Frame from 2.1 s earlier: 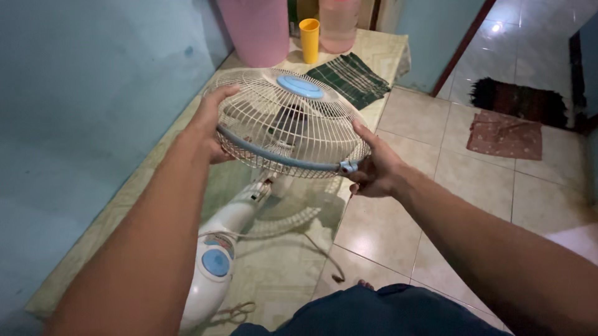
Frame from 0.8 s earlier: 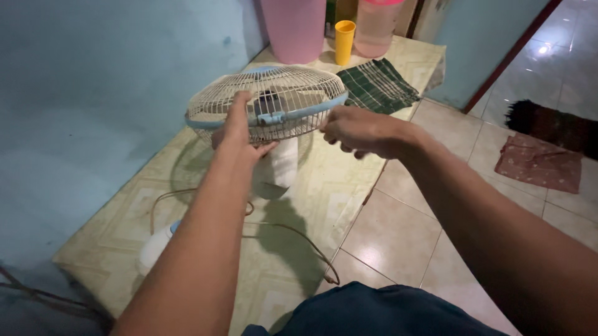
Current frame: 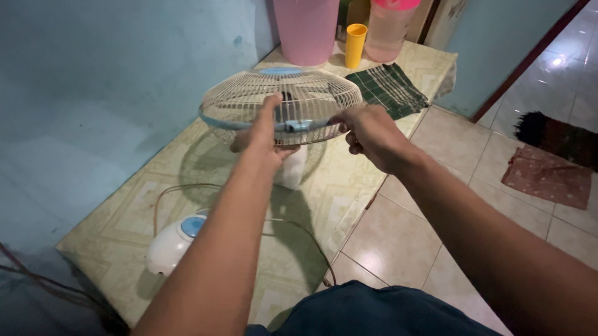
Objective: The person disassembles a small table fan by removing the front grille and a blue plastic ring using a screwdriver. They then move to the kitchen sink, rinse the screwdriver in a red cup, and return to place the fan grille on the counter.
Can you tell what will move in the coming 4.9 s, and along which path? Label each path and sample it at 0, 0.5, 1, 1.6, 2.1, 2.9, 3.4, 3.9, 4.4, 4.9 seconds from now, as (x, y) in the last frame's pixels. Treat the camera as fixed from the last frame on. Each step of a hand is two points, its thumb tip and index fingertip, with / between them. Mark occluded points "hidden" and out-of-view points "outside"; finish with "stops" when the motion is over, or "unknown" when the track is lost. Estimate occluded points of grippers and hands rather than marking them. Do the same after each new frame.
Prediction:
white table fan with blue ring: (286, 112) (280, 110) (288, 105) (286, 106) (300, 115) stops
thin metal screwdriver: hidden (343, 102) (332, 100) (314, 107) (319, 108) (287, 148) (293, 146) (300, 142) (297, 141) (306, 143)
left hand: (279, 93)/(257, 129) (297, 97)/(251, 143) (302, 101)/(235, 72) (318, 115)/(311, 108) (313, 116)/(312, 108) (285, 152)/(287, 143) (291, 148)/(293, 140) (294, 140)/(292, 152) (297, 140)/(299, 138) (298, 147)/(300, 148)
right hand: (342, 114)/(333, 124) (345, 90)/(329, 109) (325, 86)/(320, 106) (323, 85)/(329, 112) (348, 98)/(337, 125) (345, 98)/(340, 114) (345, 97)/(334, 122) (346, 96)/(336, 114) (345, 97)/(333, 115) (345, 95)/(328, 115)

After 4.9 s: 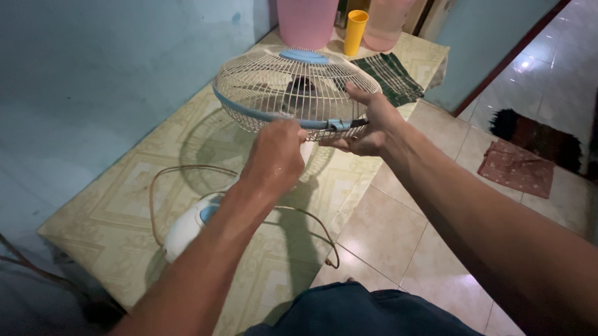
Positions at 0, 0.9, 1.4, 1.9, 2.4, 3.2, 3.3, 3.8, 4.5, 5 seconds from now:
thin metal screwdriver: (308, 131) (311, 131) (314, 135) (316, 139) (314, 135) (316, 138) (318, 134) (314, 137) (316, 135) (317, 140)
left hand: (299, 134)/(302, 135) (307, 122)/(299, 142) (311, 138)/(305, 145) (311, 146)/(306, 153) (310, 139)/(304, 146) (316, 145)/(306, 144) (312, 139)/(308, 140) (310, 136)/(304, 149) (314, 138)/(306, 145) (319, 145)/(307, 164)

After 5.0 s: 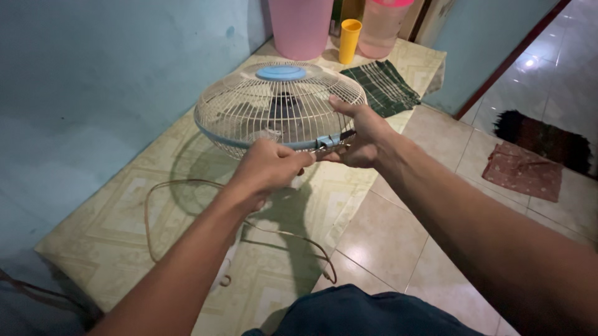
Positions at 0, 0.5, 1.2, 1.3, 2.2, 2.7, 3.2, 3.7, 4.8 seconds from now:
thin metal screwdriver: (308, 153) (300, 149) (294, 146) (294, 146) (298, 144) (299, 147) (298, 148) (295, 149) (296, 144)
left hand: (310, 158)/(299, 177) (302, 145)/(295, 162) (296, 151)/(288, 152) (300, 146)/(290, 148) (290, 143)/(294, 164) (298, 153)/(295, 169) (297, 149)/(298, 163) (285, 140)/(291, 167) (288, 130)/(289, 162)
right hand: (333, 99)/(324, 118) (333, 96)/(327, 117) (330, 95)/(317, 113) (330, 95)/(320, 114) (332, 93)/(319, 113) (331, 92)/(329, 117) (331, 94)/(330, 115) (331, 93)/(334, 126) (332, 93)/(327, 120)

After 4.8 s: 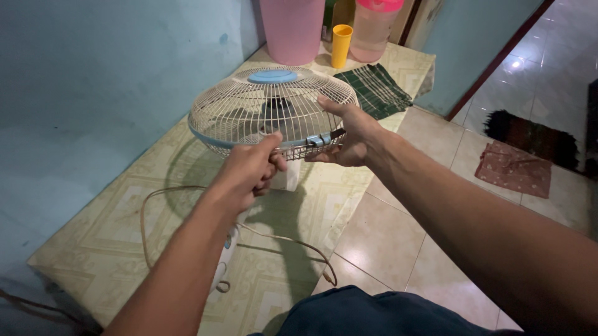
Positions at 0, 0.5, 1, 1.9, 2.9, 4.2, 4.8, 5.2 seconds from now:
left hand: (278, 134)/(280, 165) (276, 131)/(279, 166) (276, 142)/(278, 169) (279, 141)/(279, 171) (290, 161)/(296, 151) (275, 155)/(277, 161) (281, 151)/(277, 159) (289, 152)/(276, 161)

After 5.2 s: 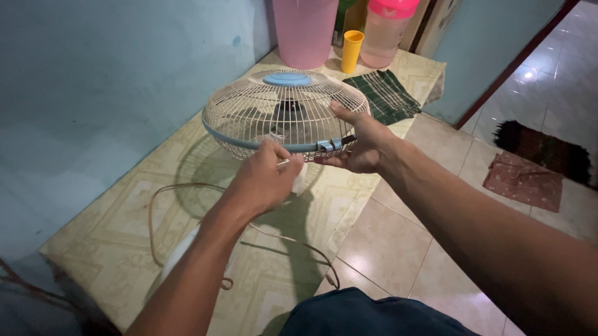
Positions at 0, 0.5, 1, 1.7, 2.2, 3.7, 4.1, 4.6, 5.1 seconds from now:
thin metal screwdriver: (292, 160) (300, 155) stops
left hand: (299, 153)/(285, 162) (298, 152)/(285, 158) (286, 148)/(278, 153) (293, 148)/(282, 154) (291, 149)/(282, 151) (292, 146)/(285, 153) (291, 142)/(285, 165) (300, 147)/(286, 159) (303, 156)/(288, 150)

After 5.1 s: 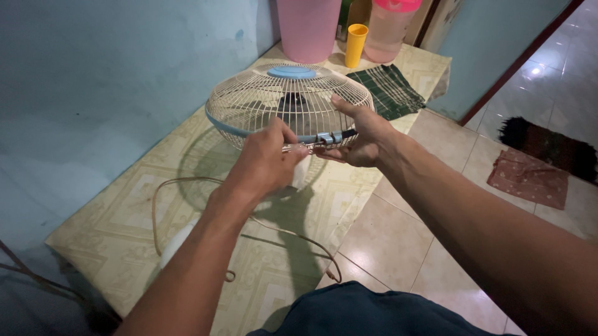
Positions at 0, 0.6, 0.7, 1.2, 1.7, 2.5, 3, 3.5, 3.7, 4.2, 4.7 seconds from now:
thin metal screwdriver: (297, 147) (306, 142) (306, 143) (307, 144) (305, 144) (300, 151) (304, 147) (280, 133) (270, 128) (247, 115) (240, 111)
left hand: (303, 150)/(288, 144) (307, 136)/(292, 148) (306, 130)/(293, 150) (303, 133)/(292, 154) (302, 136)/(291, 159) (306, 150)/(294, 150) (310, 144)/(300, 147) (295, 152)/(280, 161) (313, 139)/(302, 149) (310, 131)/(274, 132) (295, 128)/(278, 133)
right hand: (333, 97)/(327, 120) (332, 99)/(327, 121) (332, 98)/(325, 121) (331, 97)/(325, 122) (330, 98)/(328, 122) (333, 98)/(327, 122) (334, 98)/(331, 123) (334, 100)/(332, 126) (326, 99)/(323, 126) (318, 94)/(310, 124) (313, 98)/(315, 128)

